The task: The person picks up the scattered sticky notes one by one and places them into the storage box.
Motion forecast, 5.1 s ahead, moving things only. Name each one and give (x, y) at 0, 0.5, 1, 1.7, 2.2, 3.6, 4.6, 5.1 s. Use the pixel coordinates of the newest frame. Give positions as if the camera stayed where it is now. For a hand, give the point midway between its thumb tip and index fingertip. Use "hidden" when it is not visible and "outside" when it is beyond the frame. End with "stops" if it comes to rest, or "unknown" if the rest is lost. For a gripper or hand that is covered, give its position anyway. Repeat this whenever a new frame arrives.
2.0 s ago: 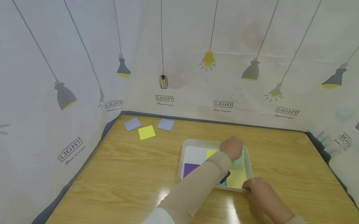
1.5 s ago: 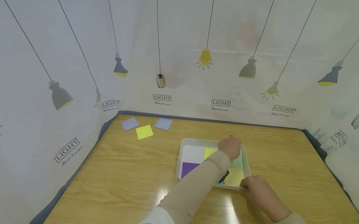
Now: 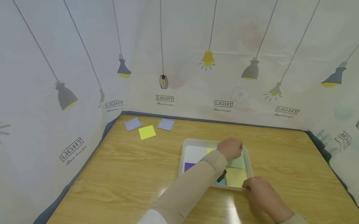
left hand: (237, 148) (232, 145) (226, 147) (201, 137) (186, 136) (153, 130) (152, 130) (148, 127)

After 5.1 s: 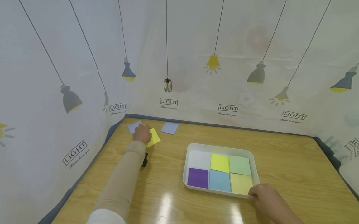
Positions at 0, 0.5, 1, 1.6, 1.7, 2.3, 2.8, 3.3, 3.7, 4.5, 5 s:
bright yellow sticky note pad: (151, 138) (150, 137) (154, 136) (167, 138) (169, 139) (183, 142) (201, 147) (210, 153) (218, 158) (221, 162) (220, 163)
left hand: (152, 131) (150, 128) (154, 127) (168, 129) (170, 129) (184, 133) (201, 137) (212, 142) (218, 147) (220, 153) (219, 154)

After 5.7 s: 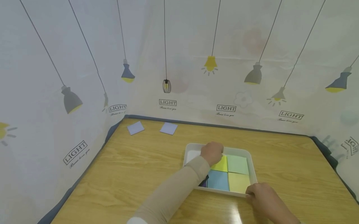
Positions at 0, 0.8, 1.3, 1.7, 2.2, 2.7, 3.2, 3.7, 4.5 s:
left hand: (220, 152) (213, 144) (199, 140) (186, 136) (174, 131) (173, 128) (175, 127) (175, 128) (175, 133)

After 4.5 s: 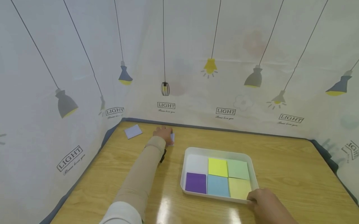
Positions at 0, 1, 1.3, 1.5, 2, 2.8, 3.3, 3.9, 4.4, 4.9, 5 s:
lavender sticky note pad: (168, 138) (166, 141) (166, 143) (167, 144) (176, 145) (194, 156) (198, 161) (198, 163) stops
left hand: (174, 137) (170, 133) (170, 134) (171, 133) (180, 134) (199, 145) (203, 150) (204, 151) (202, 153) stops

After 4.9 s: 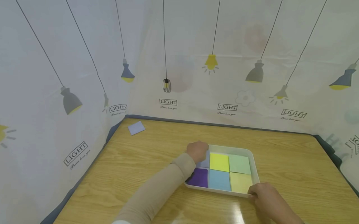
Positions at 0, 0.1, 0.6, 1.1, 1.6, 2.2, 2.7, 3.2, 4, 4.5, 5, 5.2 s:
left hand: (203, 151) (203, 151) (203, 150) (204, 149) (203, 146) (185, 140) (169, 138) (151, 134) (142, 129) stops

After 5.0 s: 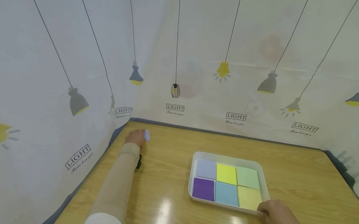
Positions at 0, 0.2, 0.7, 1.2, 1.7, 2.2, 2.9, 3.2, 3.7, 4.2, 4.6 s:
lavender sticky note pad: (142, 136) (142, 136) (141, 138) (141, 139) (145, 141) (156, 144) (180, 152) (192, 158) (206, 164) (207, 167) (207, 168)
left hand: (146, 133) (147, 133) (143, 132) (141, 131) (146, 132) (158, 133) (181, 140) (193, 145) (206, 151) (208, 153) (208, 155)

